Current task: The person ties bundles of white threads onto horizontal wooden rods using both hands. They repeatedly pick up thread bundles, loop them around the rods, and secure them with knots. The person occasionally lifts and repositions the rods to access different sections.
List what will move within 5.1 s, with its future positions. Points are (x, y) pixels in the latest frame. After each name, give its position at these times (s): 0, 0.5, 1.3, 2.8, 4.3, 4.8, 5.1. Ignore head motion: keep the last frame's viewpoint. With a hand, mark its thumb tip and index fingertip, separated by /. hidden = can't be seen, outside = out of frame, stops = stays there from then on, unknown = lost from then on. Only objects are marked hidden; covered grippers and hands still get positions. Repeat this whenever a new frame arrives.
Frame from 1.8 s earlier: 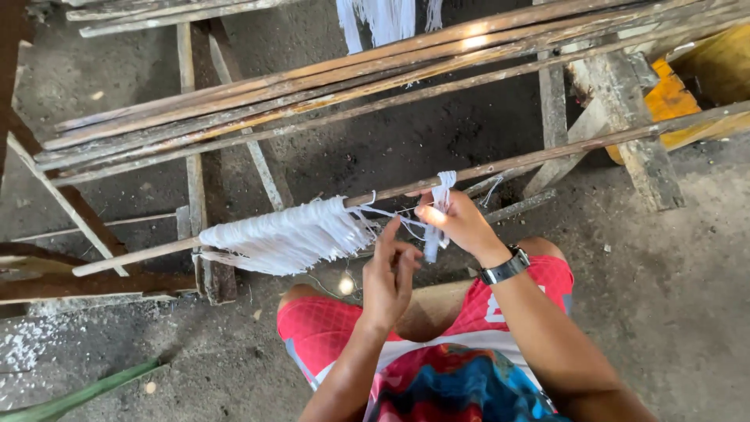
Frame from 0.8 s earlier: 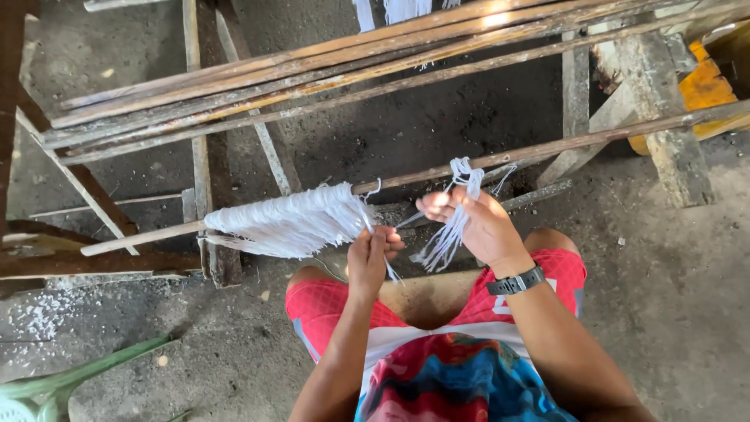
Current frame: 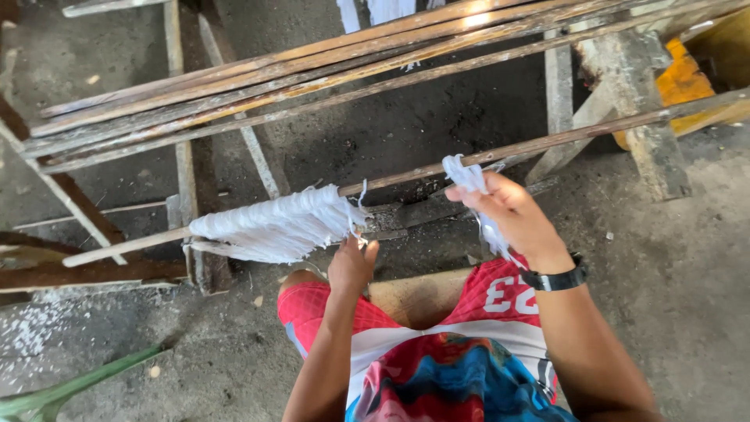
small white thread bundle: (475, 193) (446, 181) (424, 199) (428, 187) stops
left hand: (375, 248)/(360, 247) (447, 196)/(435, 183) (426, 198)/(426, 203) (455, 233)/(450, 224) (463, 202)/(469, 204) (469, 227)/(467, 224) (474, 211)/(473, 203)
right hand: (470, 193)/(460, 186) (458, 187)/(456, 182) (488, 169)/(489, 170) (482, 210)/(485, 210) (504, 212)/(507, 198) (489, 214)/(481, 209) (479, 215)/(480, 216)

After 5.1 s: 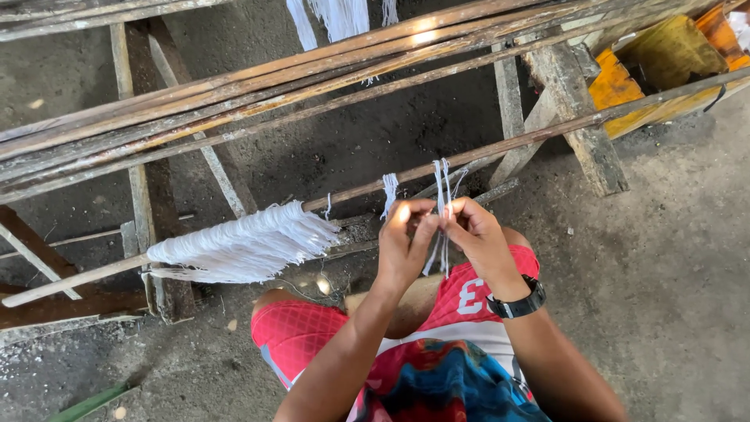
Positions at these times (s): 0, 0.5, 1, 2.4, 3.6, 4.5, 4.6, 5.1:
small white thread bundle: (389, 193) (389, 193) (389, 192) (374, 203) stops
thin white thread bundle: (443, 209) (496, 191) (506, 184) (495, 162) stops
white thread strands: hidden hidden hidden (406, 195) (450, 201) stops
left hand: (435, 215)/(433, 207) (438, 204)/(445, 209) (406, 220)/(406, 209) (371, 200)/(383, 208) (445, 206)/(446, 198) (426, 204)/(431, 197) (441, 201)/(439, 192) (438, 214)/(435, 217)
right hand: (440, 219)/(441, 219) (497, 175)/(494, 179) (512, 172)/(518, 168) (410, 192)/(406, 192) (448, 209)/(444, 211) (443, 214)/(444, 216) (439, 221)/(439, 222) (444, 228)/(439, 227)

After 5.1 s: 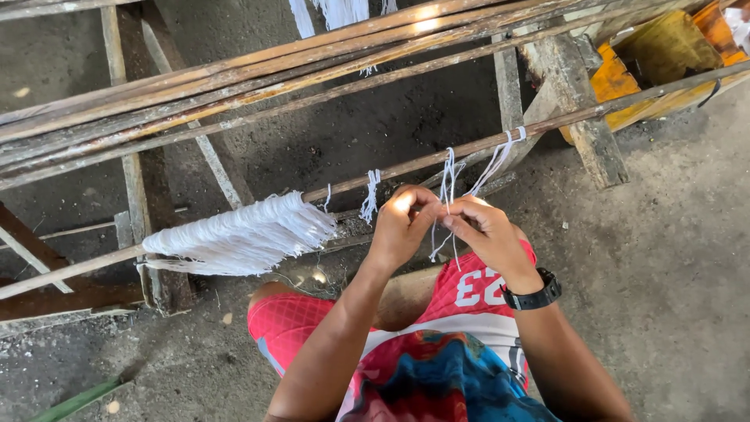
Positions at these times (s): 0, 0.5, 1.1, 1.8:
white thread strands: (448, 197) (437, 196) (429, 201) (425, 203)
left hand: (438, 205)/(436, 209) (430, 232)/(429, 238) (424, 251)/(421, 250) (422, 255)/(420, 258)
right hand: (445, 220)/(440, 219) (436, 215)/(431, 218) (425, 237)/(421, 237) (421, 245)/(422, 247)

